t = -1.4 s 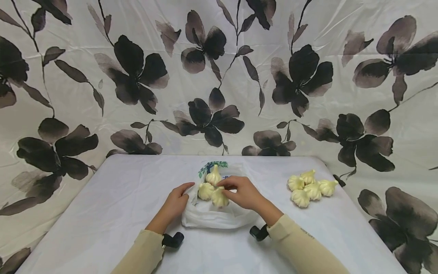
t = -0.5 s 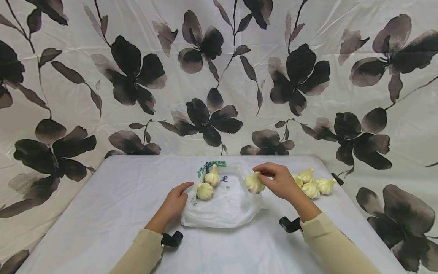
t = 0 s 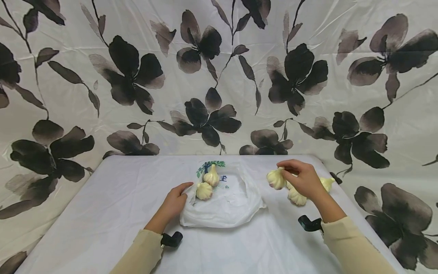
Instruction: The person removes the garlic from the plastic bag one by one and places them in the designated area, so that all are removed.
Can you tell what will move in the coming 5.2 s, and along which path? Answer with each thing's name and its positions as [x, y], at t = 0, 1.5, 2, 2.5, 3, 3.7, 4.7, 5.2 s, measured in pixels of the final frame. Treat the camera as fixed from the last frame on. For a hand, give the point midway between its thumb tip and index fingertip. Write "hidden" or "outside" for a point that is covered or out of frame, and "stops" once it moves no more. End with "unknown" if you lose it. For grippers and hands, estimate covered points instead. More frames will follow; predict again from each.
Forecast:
garlic bulb: [276, 179] [317, 187] [319, 193] [318, 198] [316, 200] [314, 201] [319, 200] [319, 200]
right hand: [272, 168] [314, 175] [314, 184] [313, 189] [310, 192] [309, 192] [284, 180] [263, 177]

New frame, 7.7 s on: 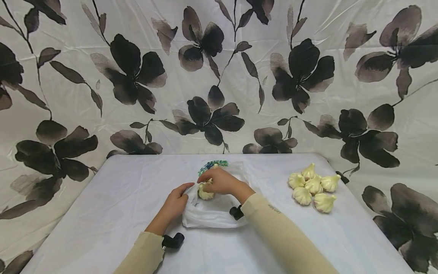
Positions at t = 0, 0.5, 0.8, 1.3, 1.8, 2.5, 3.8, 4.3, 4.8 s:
garlic bulb: [206, 192] [206, 192] [207, 192] [213, 185] [223, 175] [240, 164] [272, 162] [279, 163] [285, 165]
right hand: [195, 184] [196, 187] [198, 185] [204, 177] [216, 166] [235, 155] [268, 152] [275, 155] [279, 157]

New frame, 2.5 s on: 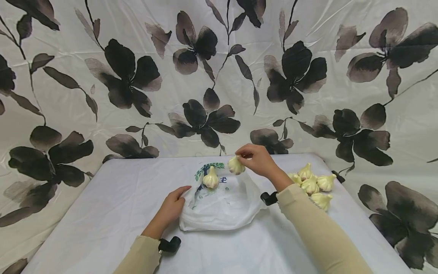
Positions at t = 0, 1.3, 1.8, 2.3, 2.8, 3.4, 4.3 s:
garlic bulb: [236, 165] [268, 163] [275, 164] [281, 165] [285, 168] [286, 169] [282, 168]
right hand: [230, 156] [264, 153] [271, 156] [275, 158] [280, 159] [281, 160] [268, 156]

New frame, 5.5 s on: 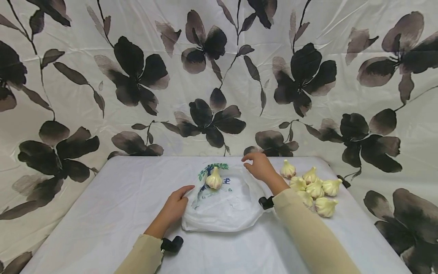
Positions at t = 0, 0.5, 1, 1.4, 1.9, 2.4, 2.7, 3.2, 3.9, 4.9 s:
garlic bulb: [214, 180] [214, 180] [214, 180] [214, 180] [214, 181] [215, 181] [216, 179] [220, 176] [233, 172] [257, 168]
right hand: [236, 162] [222, 165] [214, 167] [210, 168] [208, 169] [209, 169] [210, 168] [216, 165] [228, 161] [253, 157]

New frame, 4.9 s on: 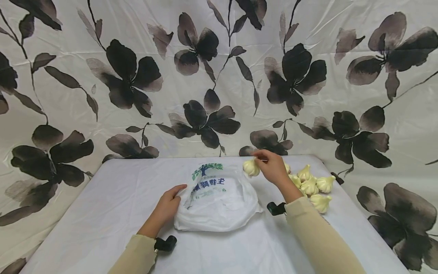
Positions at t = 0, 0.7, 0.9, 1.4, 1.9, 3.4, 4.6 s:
garlic bulb: [251, 167] [265, 170] [268, 171] [274, 174] [278, 174] [281, 175] [260, 176]
right hand: [247, 157] [261, 160] [264, 161] [270, 165] [274, 166] [275, 167] [264, 161]

